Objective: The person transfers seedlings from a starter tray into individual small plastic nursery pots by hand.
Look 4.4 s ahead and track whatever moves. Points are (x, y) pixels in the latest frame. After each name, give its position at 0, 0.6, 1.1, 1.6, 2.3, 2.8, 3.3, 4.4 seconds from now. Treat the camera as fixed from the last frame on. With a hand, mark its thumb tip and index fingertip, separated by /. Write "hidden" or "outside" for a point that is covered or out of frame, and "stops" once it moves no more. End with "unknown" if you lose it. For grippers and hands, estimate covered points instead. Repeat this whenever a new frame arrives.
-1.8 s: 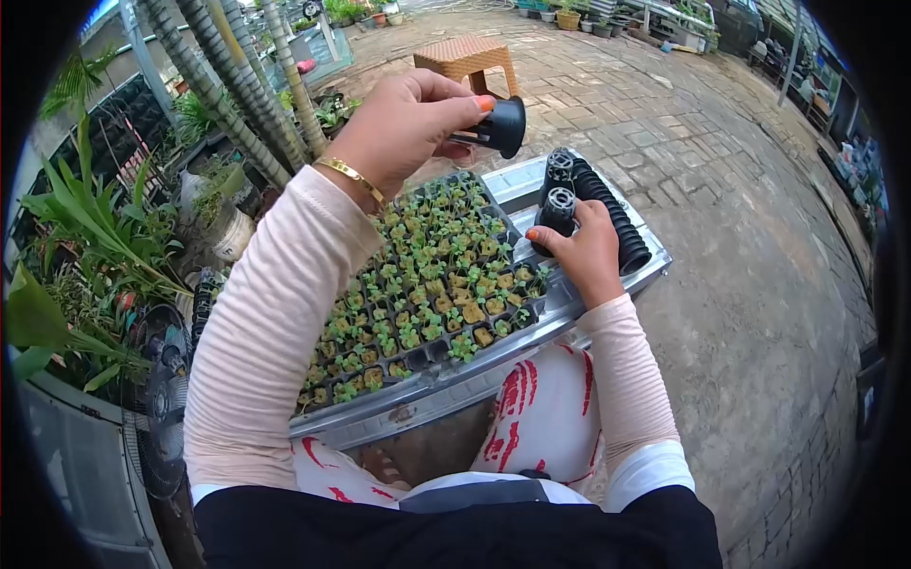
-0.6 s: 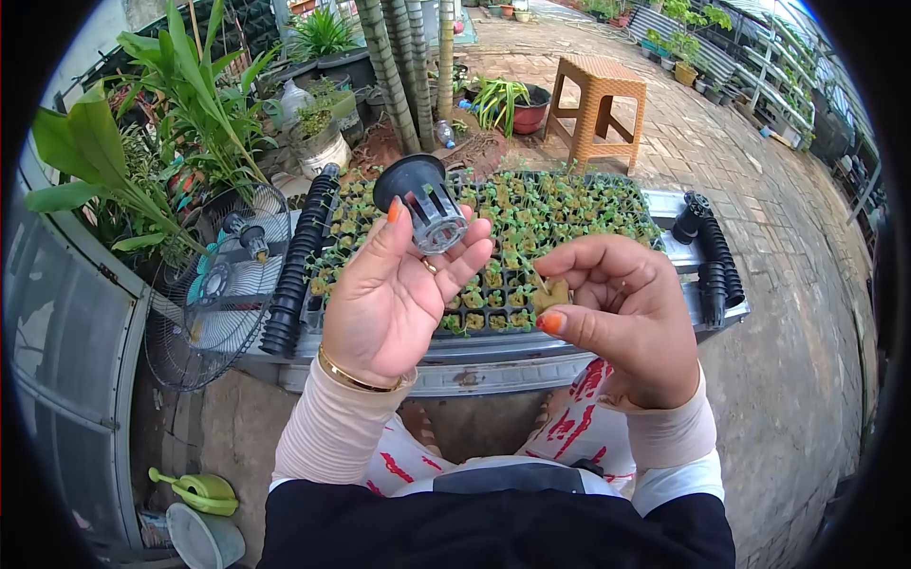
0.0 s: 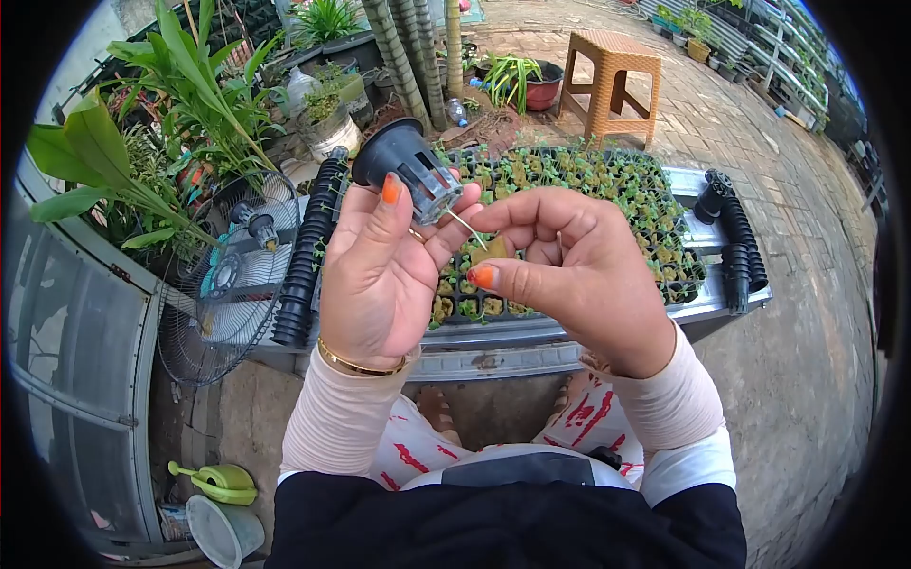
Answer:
black slotted net pot: (408, 171) (455, 162) (470, 153) (504, 142) (531, 126) (536, 129) (549, 127) (581, 145)
seedling in rockwool plug: (492, 257) (489, 212) (504, 197) (519, 171) (531, 164) (537, 164) (543, 160) (552, 165)
left hand: (392, 188)/(409, 161) (438, 182)/(434, 156) (436, 166)/(460, 159) (468, 153)/(475, 140) (504, 143)/(495, 138) (494, 140)/(510, 141) (518, 145)/(502, 135) (561, 185)/(533, 111)
right hand: (480, 278)/(479, 233) (484, 230)/(509, 198) (512, 219)/(513, 185) (530, 189)/(534, 168) (543, 182)/(552, 168) (550, 181)/(555, 169) (552, 179)/(558, 159) (569, 191)/(571, 133)

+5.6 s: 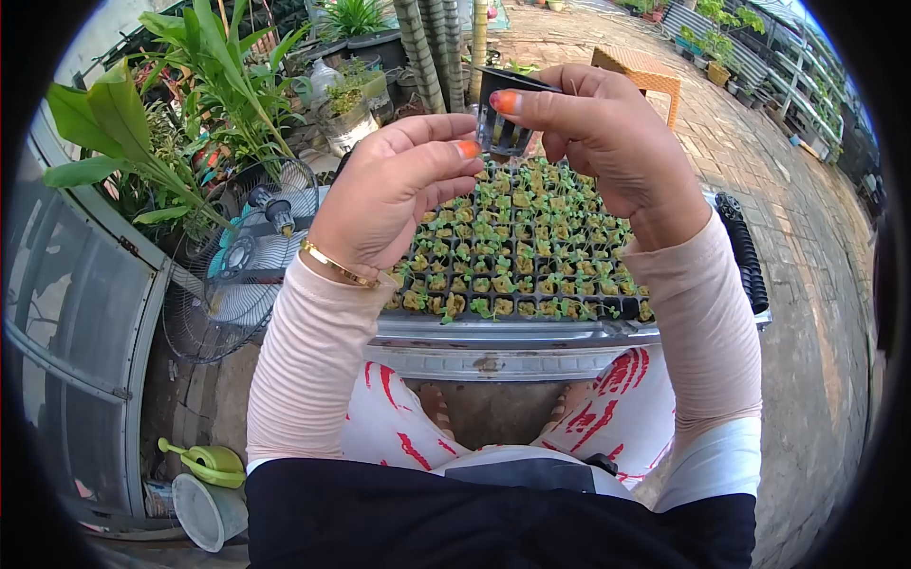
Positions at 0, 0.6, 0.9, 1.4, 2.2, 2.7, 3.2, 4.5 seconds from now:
black slotted net pot: (510, 111) (229, 229) (259, 257) (270, 263) (313, 249) stops
seedling in rockwool plug: (505, 139) (312, 246) (279, 270) (279, 279) hidden hidden hidden hidden
left hand: (457, 144)/(470, 124) (239, 233)/(244, 226) (274, 246)/(275, 250) (275, 246)/(263, 252) (711, 218)/(687, 199) (724, 275)/(722, 265) (719, 270)/(705, 253) (678, 126)/(659, 95)
right hand: (501, 101)/(513, 108) (232, 225)/(249, 221) (260, 241)/(277, 228) (264, 232)/(290, 216) (750, 217)/(761, 220) (723, 315)/(741, 301) (717, 313)/(734, 299) (657, 174)/(675, 140)

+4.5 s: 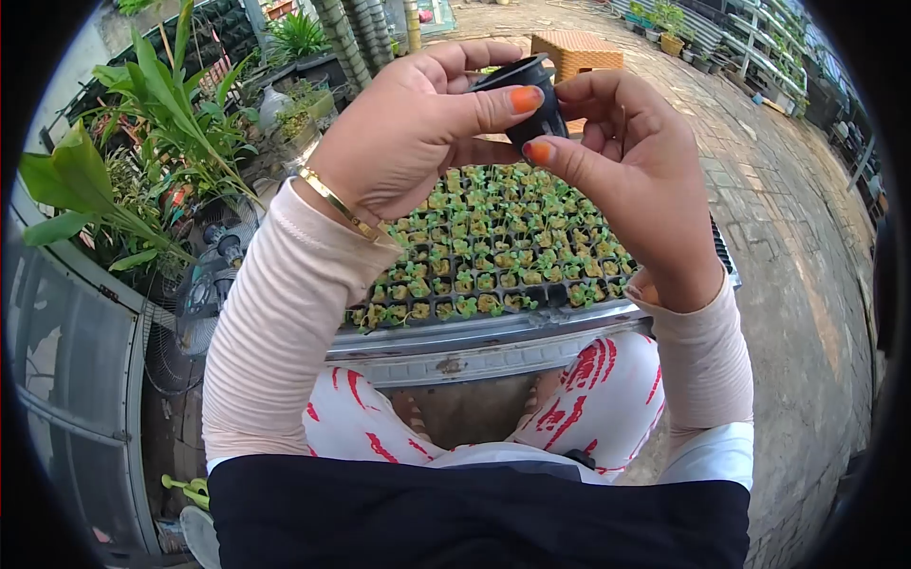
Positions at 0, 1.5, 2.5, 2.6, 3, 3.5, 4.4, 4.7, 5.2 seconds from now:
black slotted net pot: (515, 88) (661, 94) (270, 143) (207, 192) (187, 300) (186, 320) hidden hidden hidden
black slotted net pot: (538, 125) (735, 142) hidden hidden hidden hidden hidden hidden hidden
left hand: (534, 86)/(532, 59) (646, 69)/(640, 64) (233, 112)/(277, 97) (170, 170)/(210, 146) (160, 289)/(177, 257) (195, 304)/(200, 297) (256, 316)/(246, 302) (268, 315)/(255, 299) (274, 316)/(263, 298)
right hand: (537, 149)/(562, 105) (718, 174)/(734, 156) (634, 153)/(619, 162) (513, 117)/(507, 129) (257, 244)/(260, 239) (277, 260)/(274, 256) (282, 273)/(282, 265) (294, 264)/(294, 263) (298, 274)/(301, 270)

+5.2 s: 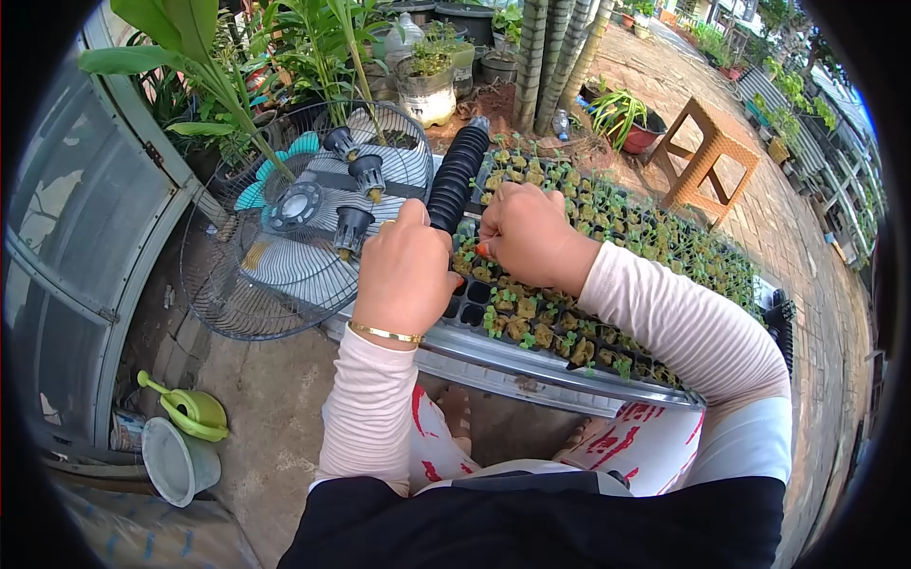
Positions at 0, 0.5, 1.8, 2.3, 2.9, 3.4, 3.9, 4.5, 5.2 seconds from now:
black slotted net pot: hidden hidden (644, 256) (661, 203) (636, 214) (634, 221) (653, 253) (693, 309) (698, 323)
seedling in rockwool plug: hidden hidden (699, 225) (729, 257) (703, 285) (702, 333) (707, 348) (782, 310) (793, 330)
left hand: (447, 283)/(440, 257) (450, 273)/(443, 249) (698, 232)/(681, 221) (658, 186)/(662, 175) (614, 195)/(631, 190) (610, 193)/(635, 198) (632, 229)/(661, 239) (701, 315)/(679, 277) (710, 332)/(686, 293)
right hand: (491, 247)/(497, 245) (494, 228)/(504, 230) (697, 242)/(696, 204) (731, 272)/(730, 239) (696, 304)/(706, 270) (696, 349)/(708, 279) (700, 367)/(717, 286) (797, 323)/(793, 280) (807, 347)/(807, 305)

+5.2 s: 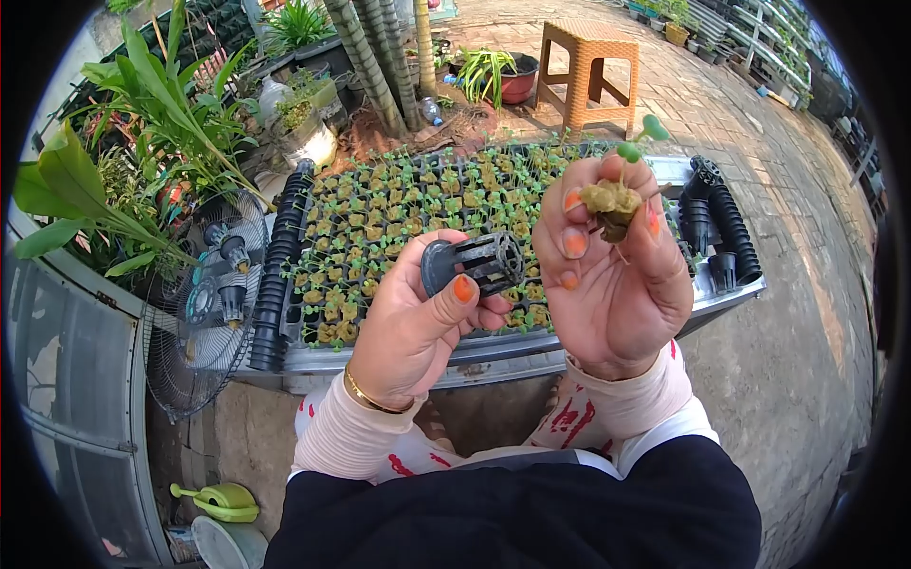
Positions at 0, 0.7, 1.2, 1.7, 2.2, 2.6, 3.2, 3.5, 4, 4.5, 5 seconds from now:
black slotted net pot: (474, 267) (485, 285) (489, 279) (484, 291) (425, 271) (422, 270) (421, 270) (428, 268) (433, 267) (431, 248) (416, 214)
seedling in rockwool plug: (611, 206) (583, 232) (610, 205) (590, 238) (554, 270) (539, 286) (534, 291) (525, 293) (513, 260) (503, 244) (487, 210)
left hand: (464, 277)/(464, 237) (488, 300)/(479, 251) (503, 312)/(472, 246) (483, 333)/(474, 246) (438, 315)/(409, 220) (448, 312)/(396, 223) (455, 314)/(396, 220) (459, 309)/(405, 219) (469, 306)/(413, 213) (468, 287)/(410, 194) (444, 243)/(393, 164)
right hand: (661, 218)/(621, 154) (620, 240)/(586, 179) (652, 198)/(604, 154) (624, 261)/(588, 173) (547, 294)/(534, 244) (554, 287)/(530, 255) (556, 286)/(525, 264) (542, 292)/(514, 267) (524, 281)/(506, 244) (510, 261)/(496, 225) (492, 236)/(489, 196)

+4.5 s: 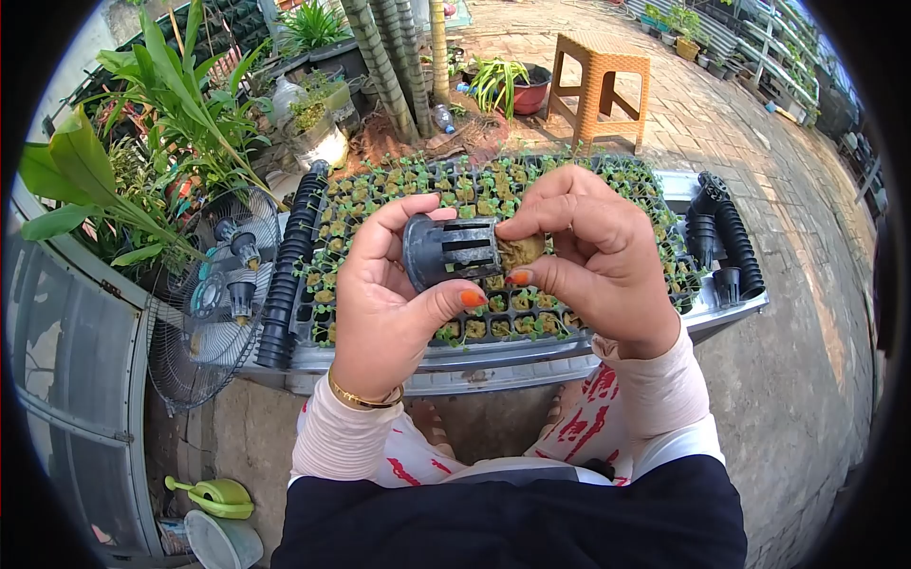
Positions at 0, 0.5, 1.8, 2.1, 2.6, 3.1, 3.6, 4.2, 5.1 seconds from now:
black slotted net pot: (451, 252) (438, 218) (463, 251) (447, 239) (441, 238) (439, 238) (462, 257) (449, 237) (526, 205)
seedling in rockwool plug: (521, 250) (507, 217) (501, 252) (493, 242) (495, 241) (496, 244) (502, 271) (499, 265) (494, 254)
left hand: (487, 290)/(432, 199) (465, 247)/(417, 168) (481, 284)/(432, 198) (471, 266)/(415, 178) (456, 267)/(410, 180) (455, 268)/(407, 177) (479, 287)/(443, 198) (483, 271)/(437, 198) (465, 248)/(486, 231)
right hand: (527, 268)/(516, 231) (510, 243)/(509, 204) (526, 255)/(515, 152) (509, 242)/(525, 139) (510, 244)/(511, 145) (517, 239)/(506, 158) (516, 263)/(499, 175) (475, 283)/(476, 214) (542, 240)/(512, 186)

